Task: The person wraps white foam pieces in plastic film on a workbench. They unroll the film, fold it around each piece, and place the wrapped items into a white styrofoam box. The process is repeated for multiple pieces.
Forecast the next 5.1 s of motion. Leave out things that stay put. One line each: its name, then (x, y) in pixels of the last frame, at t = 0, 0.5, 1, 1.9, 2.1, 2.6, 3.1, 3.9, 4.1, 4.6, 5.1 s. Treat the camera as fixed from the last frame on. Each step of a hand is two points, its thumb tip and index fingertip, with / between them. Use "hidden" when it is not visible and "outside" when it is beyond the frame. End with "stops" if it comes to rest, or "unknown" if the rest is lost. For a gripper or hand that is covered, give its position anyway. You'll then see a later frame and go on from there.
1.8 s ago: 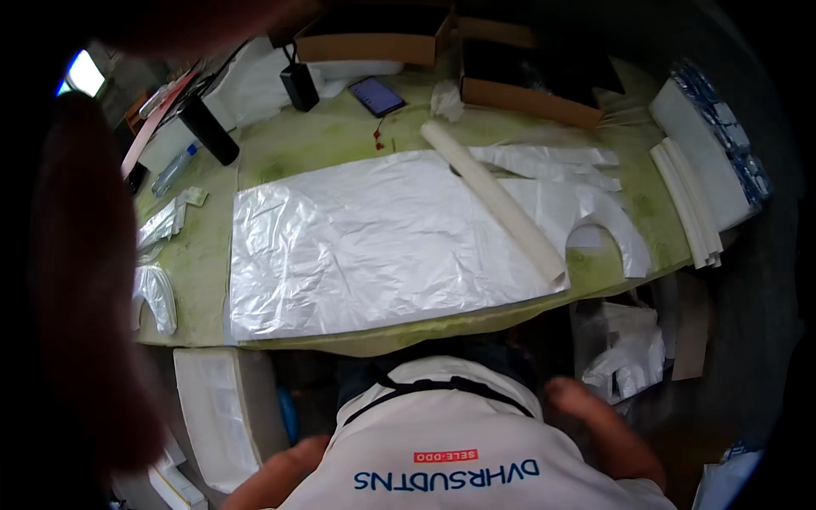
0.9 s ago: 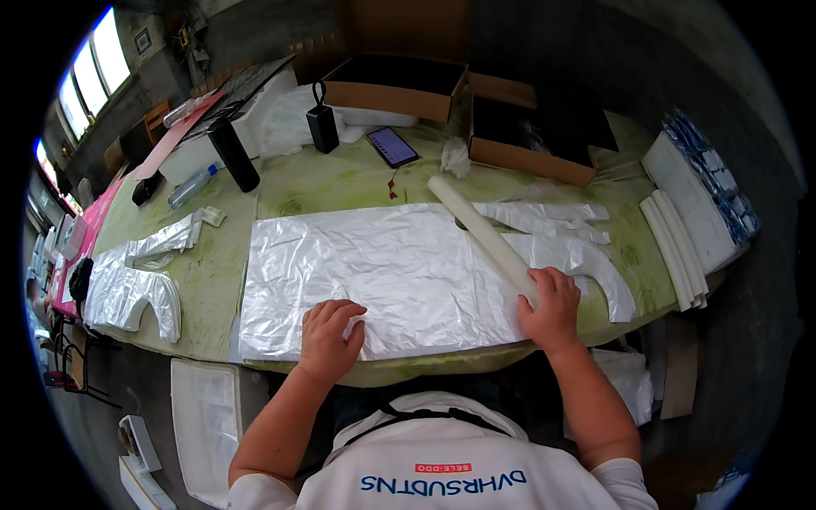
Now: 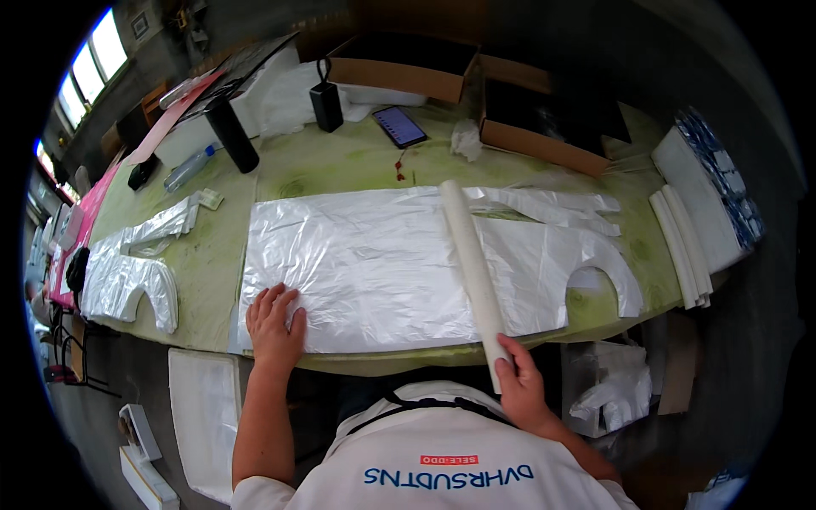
left hand: (298, 313)/(292, 295) (294, 314)/(288, 293) (399, 323)/(402, 306) (397, 322)/(399, 309) (397, 321)/(399, 309) (398, 324)/(400, 310) (460, 328)/(470, 297) (482, 344)/(491, 309) (510, 337)/(523, 311) (531, 318)/(527, 311) (530, 304)/(522, 296)
right hand: (497, 365)/(498, 338) (483, 365)/(495, 328) (533, 251)/(538, 238) (540, 262)/(545, 243) (566, 236)/(572, 220) (563, 246)/(576, 221) (465, 385)/(471, 351) (526, 338)/(540, 315) (525, 338)/(535, 315) (561, 342)/(570, 324) (547, 321)/(554, 307)

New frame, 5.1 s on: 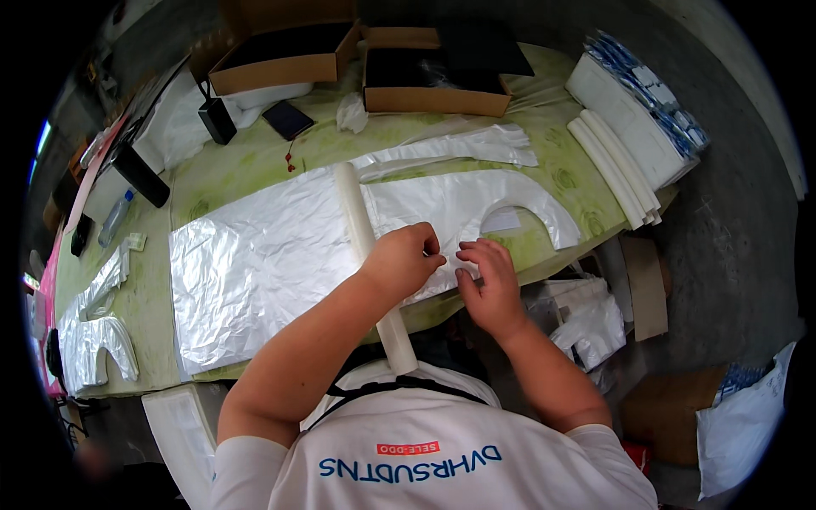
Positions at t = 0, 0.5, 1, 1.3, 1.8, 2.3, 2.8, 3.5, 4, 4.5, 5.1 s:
white rolling tube: (371, 263) (371, 263) (371, 263) (371, 263) (371, 263) (371, 263) (366, 266) (330, 276) (325, 280) stops
thin white plastic apron: (331, 254) (330, 255) (333, 251) (334, 251) (340, 253) (315, 259) (309, 254) (297, 266) (292, 269) (286, 268) (269, 263)
left hand: (440, 259)/(430, 253) (439, 253)/(434, 247) (389, 186)/(386, 172) (308, 210)/(303, 193) (366, 189)/(357, 173) (211, 274)/(187, 248) (353, 287)/(342, 240) (351, 278)/(341, 239) (336, 290)/(328, 245) (332, 288)/(324, 243) (292, 285)/(303, 252)
right hand: (463, 273)/(464, 256) (480, 203)/(489, 171) (446, 219)/(453, 174) (501, 205)/(513, 167) (484, 207)/(499, 168) (548, 224)/(555, 204) (391, 335)/(378, 311) (375, 268)/(366, 241) (435, 156)/(457, 143) (422, 198)/(424, 166) (315, 327)/(296, 304)

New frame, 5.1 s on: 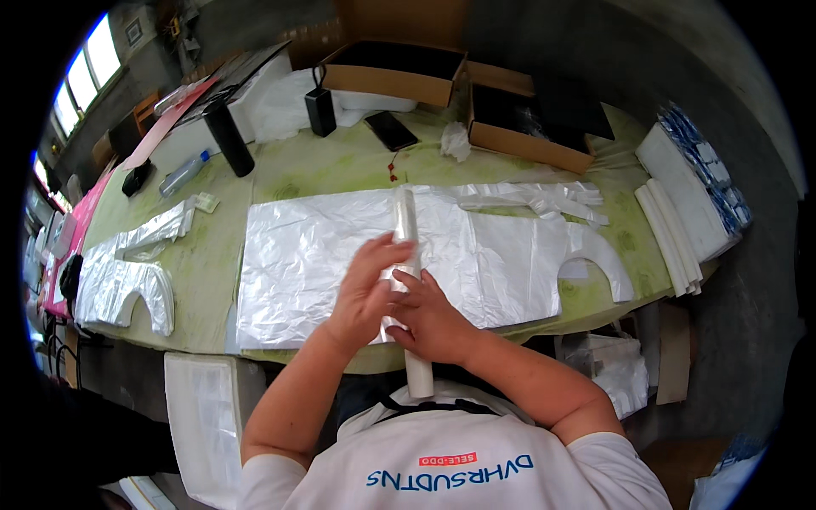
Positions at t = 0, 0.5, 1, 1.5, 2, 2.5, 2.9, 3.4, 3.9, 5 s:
white rolling tube: (412, 288) (380, 289) (303, 289) (248, 290) (273, 284) (383, 276) (427, 296) (431, 294) (426, 293) (531, 409)
thin white plastic apron: (347, 261) (329, 269) (297, 264) (248, 273) (268, 264) (376, 255) (415, 276) stops
left hand: (391, 288)/(409, 259) (378, 301)/(386, 285) (337, 313)/(327, 282) (279, 319)/(244, 279) (277, 305)/(253, 266) (391, 281)/(378, 247) (372, 260)/(357, 227) (375, 217)/(371, 219) (369, 213)/(361, 220) (385, 208)/(377, 191)
right hand: (395, 332)/(382, 307) (387, 371)/(379, 358) (406, 390)/(395, 382) (412, 389)/(403, 382) (411, 378)/(401, 359) (403, 370)/(397, 316) (464, 379)/(453, 338) (487, 392)/(472, 354) (483, 390)/(468, 353) (589, 455)/(581, 426)

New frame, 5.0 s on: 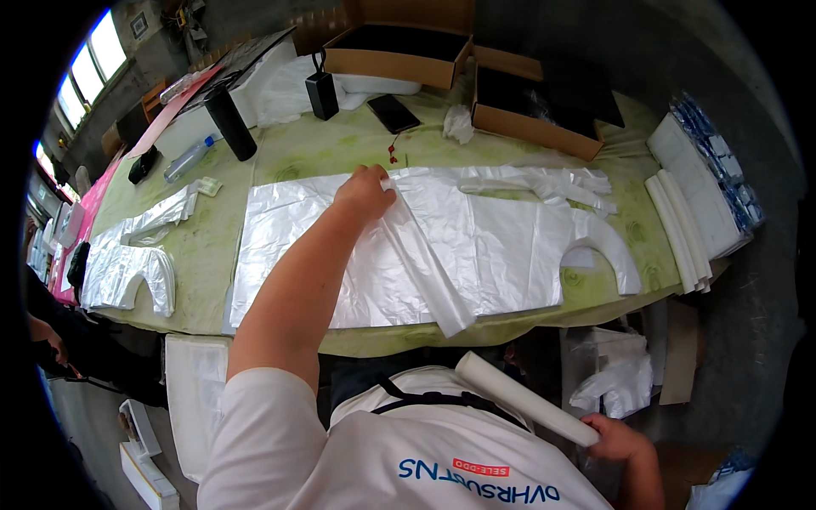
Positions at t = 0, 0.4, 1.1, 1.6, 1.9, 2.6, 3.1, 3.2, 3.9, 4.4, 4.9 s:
white rolling tube: (529, 403) (524, 276) (507, 201) stops
thin white plastic apron: (421, 259) (419, 261) (423, 274) (419, 275) (422, 271) (422, 263) (440, 266) (443, 273) (442, 283) (452, 270) (445, 289)
left hand: (387, 190)/(379, 173) (423, 340)/(444, 286) (406, 337)/(449, 315) (401, 326)/(420, 284) (407, 309)/(411, 285) (419, 291)/(415, 254) (439, 327)/(449, 265) (437, 338)/(455, 279) (424, 296)/(439, 272) (427, 284)/(426, 255) (422, 301)/(425, 283)
right hand: (585, 455)/(579, 425) (578, 359)/(576, 324) (507, 294)/(503, 259) (443, 328)/(429, 308) (437, 319)/(435, 303) (433, 263)/(441, 265) (446, 298)/(455, 279) (455, 309)/(462, 289) (469, 300)/(464, 283) (467, 290)/(472, 288) (468, 303)/(470, 291)

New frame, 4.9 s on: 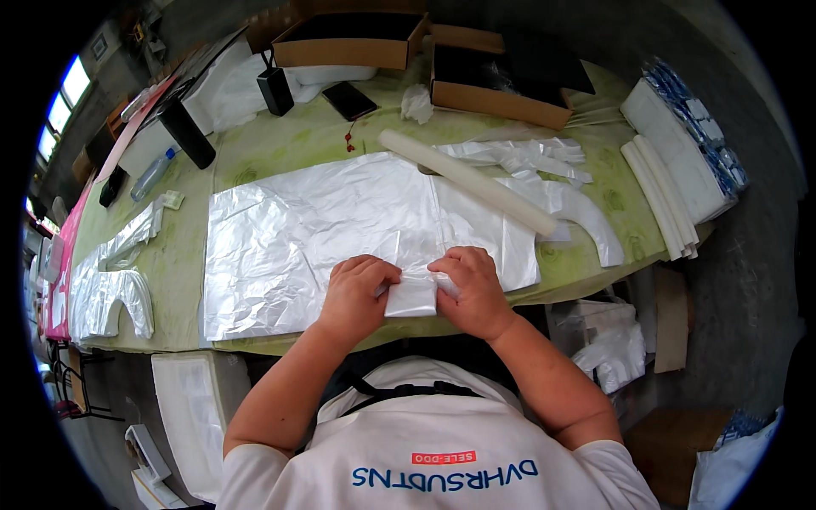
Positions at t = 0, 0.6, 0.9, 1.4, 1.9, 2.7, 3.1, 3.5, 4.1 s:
thin white plastic apron: (413, 278) (415, 256) (419, 257) (421, 259) (405, 328) (390, 339) (159, 359) (184, 398) (202, 377)
left hand: (390, 292)/(391, 274) (389, 268)/(385, 268) (413, 279)/(413, 239) (415, 288)/(408, 242) (398, 326)/(414, 323) (364, 353)/(364, 346) (157, 372)/(155, 366) (175, 401)/(176, 395) (195, 383)/(191, 372)
right hand: (439, 290)/(438, 278) (435, 267)/(443, 270) (434, 263)/(443, 266) (432, 267)/(428, 235) (428, 326)/(416, 293) (401, 329)/(402, 314) (412, 333)/(408, 325) (406, 339)/(401, 332) (402, 343)/(396, 335)

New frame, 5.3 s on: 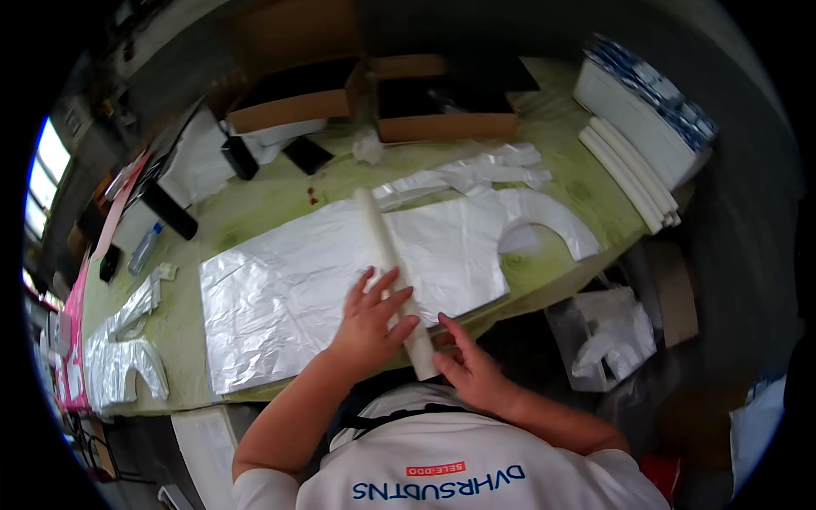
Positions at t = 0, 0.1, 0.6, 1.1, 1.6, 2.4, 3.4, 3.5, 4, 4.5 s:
white rolling tube: (394, 283) (398, 283) (402, 281) (402, 281) (402, 281) (384, 285) (338, 296) stops
thin white plastic apron: (344, 280) (344, 280) (350, 282) (345, 279) (363, 276) (339, 280) (320, 289) stops
left hand: (409, 322)/(408, 290) (423, 317)/(425, 289) (462, 287)/(456, 282) (456, 281)/(450, 277) (414, 209)/(410, 193) (372, 304)/(360, 258) (358, 302)/(352, 267) stops
right hand: (435, 356)/(440, 318) (462, 347)/(463, 321) (480, 354)/(476, 343) (495, 232)/(506, 197) (485, 257)/(494, 218) (443, 331)/(436, 307) (359, 264)/(354, 237) (356, 242)/(358, 218) (545, 163)/(558, 137) (389, 241)/(400, 203)

